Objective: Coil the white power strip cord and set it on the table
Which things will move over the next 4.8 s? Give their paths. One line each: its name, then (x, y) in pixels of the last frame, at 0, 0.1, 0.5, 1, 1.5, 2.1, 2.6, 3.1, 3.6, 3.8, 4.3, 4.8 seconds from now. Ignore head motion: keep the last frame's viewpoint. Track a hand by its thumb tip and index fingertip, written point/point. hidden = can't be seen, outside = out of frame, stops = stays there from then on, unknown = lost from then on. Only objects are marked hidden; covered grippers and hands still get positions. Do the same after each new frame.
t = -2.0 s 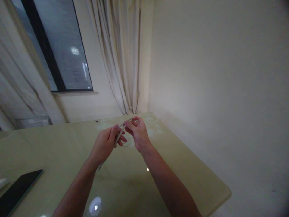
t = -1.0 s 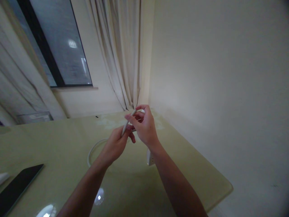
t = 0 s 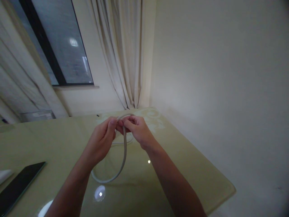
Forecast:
white power strip with cord: (125, 145) (124, 144) (118, 143) (114, 151) (107, 145) (106, 137) (150, 124) (131, 124) (118, 138) (123, 139) (128, 141) (132, 151)
left hand: (118, 119)/(121, 130) (117, 119)/(119, 129) (121, 125)/(120, 118) (117, 124)/(116, 123) (106, 117)/(111, 118) (72, 117)/(60, 120) (52, 126)/(34, 127) (88, 121)/(89, 109) (108, 119)/(111, 110) (114, 122)/(114, 118) (125, 130)/(123, 129) (126, 127)/(121, 114)
right hand: (120, 119)/(120, 124) (119, 121)/(120, 123) (124, 125)/(120, 123) (127, 123)/(123, 125) (120, 122)/(128, 129) (141, 143)/(148, 148) (196, 119)/(200, 123) (148, 103)/(149, 108) (122, 134)/(124, 137) (125, 129)/(127, 129) (132, 120)/(126, 115) (125, 138)/(119, 109)

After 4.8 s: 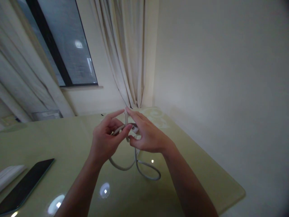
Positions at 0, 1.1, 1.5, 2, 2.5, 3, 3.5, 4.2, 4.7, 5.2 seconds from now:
white power strip with cord: (136, 149) (141, 149) (141, 151) (142, 152) (141, 152) (142, 144) (138, 142) (148, 152) (130, 149) (127, 145)
left hand: (130, 126)/(125, 113) (127, 127)/(129, 124) (126, 140)/(131, 125) (122, 123)/(127, 122) (122, 125)/(127, 126) (113, 119)/(120, 123) (110, 119)/(117, 124) (120, 120)/(125, 127) (75, 110)/(87, 121) (86, 109)/(95, 110)
right hand: (130, 137)/(123, 108) (129, 128)/(130, 127) (131, 126)/(131, 123) (131, 121)/(134, 118) (137, 116)/(133, 118) (142, 128)/(133, 116) (135, 129)/(132, 126) (130, 130)/(134, 135) (154, 124)/(158, 127) (148, 130)/(145, 129)

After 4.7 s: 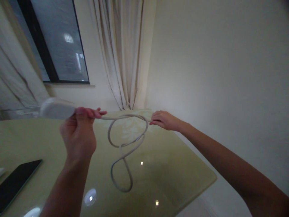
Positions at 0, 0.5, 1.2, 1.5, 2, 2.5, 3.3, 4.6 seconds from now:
white power strip with cord: (131, 143) (126, 142) (128, 129) (129, 134) (116, 133) (124, 151) (120, 127) (127, 128)
left hand: (87, 107)/(95, 118) (90, 107)/(99, 109) (104, 113)/(103, 122) (89, 111)/(86, 119) (94, 112)/(92, 115) (121, 129)/(117, 135) (105, 125)/(106, 121) (125, 126)/(124, 124)
right hand: (150, 123)/(153, 126) (144, 129)/(142, 128) (156, 127)/(161, 127) (175, 123)/(179, 124) (157, 118)/(162, 121) (151, 104)/(151, 116) (154, 103)/(149, 112) (147, 103)/(145, 110)

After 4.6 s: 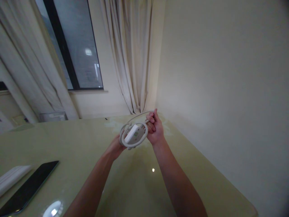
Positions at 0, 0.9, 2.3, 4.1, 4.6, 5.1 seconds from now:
white power strip with cord: (133, 135) (137, 140) (139, 147) (137, 129) (116, 135) (101, 140)
left hand: (131, 132)/(132, 130) (126, 126)/(128, 129) (129, 128)/(127, 121) (103, 128)/(102, 131) (100, 134)/(101, 132) (91, 136)/(86, 135)
right hand: (155, 108)/(152, 116) (165, 112)/(158, 118) (136, 121)/(132, 127) unknown

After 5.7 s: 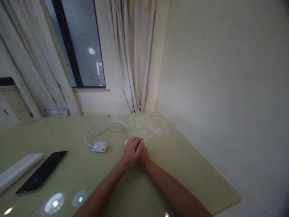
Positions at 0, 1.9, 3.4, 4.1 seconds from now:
white power strip with cord: (102, 136) (102, 136) (139, 149) (139, 149)
left hand: (141, 142)/(143, 140) (95, 140)/(87, 137) (115, 118)/(114, 120) (126, 126)/(123, 117)
right hand: (130, 149)/(128, 145) (122, 154)/(124, 142) (130, 126)/(132, 129) (130, 124)/(131, 133)

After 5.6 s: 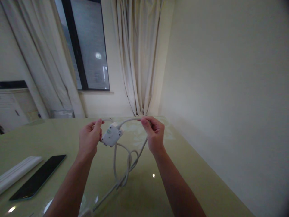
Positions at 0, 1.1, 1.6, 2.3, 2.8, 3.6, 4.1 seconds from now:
white power strip with cord: (124, 151) (144, 142) (135, 129) (133, 140) (135, 136) (133, 134) (133, 134)
left hand: (103, 119)/(105, 123) (148, 162)/(138, 155) (124, 133)/(123, 134) (123, 127)/(123, 128) (127, 124)/(126, 126) (128, 125)/(128, 124) (126, 122)/(124, 123)
right hand: (142, 118)/(139, 120) (179, 110)/(175, 118) (177, 107)/(171, 112) (150, 112)/(147, 119) (154, 113)/(155, 119) (142, 115)/(139, 119) (140, 117)/(138, 122)

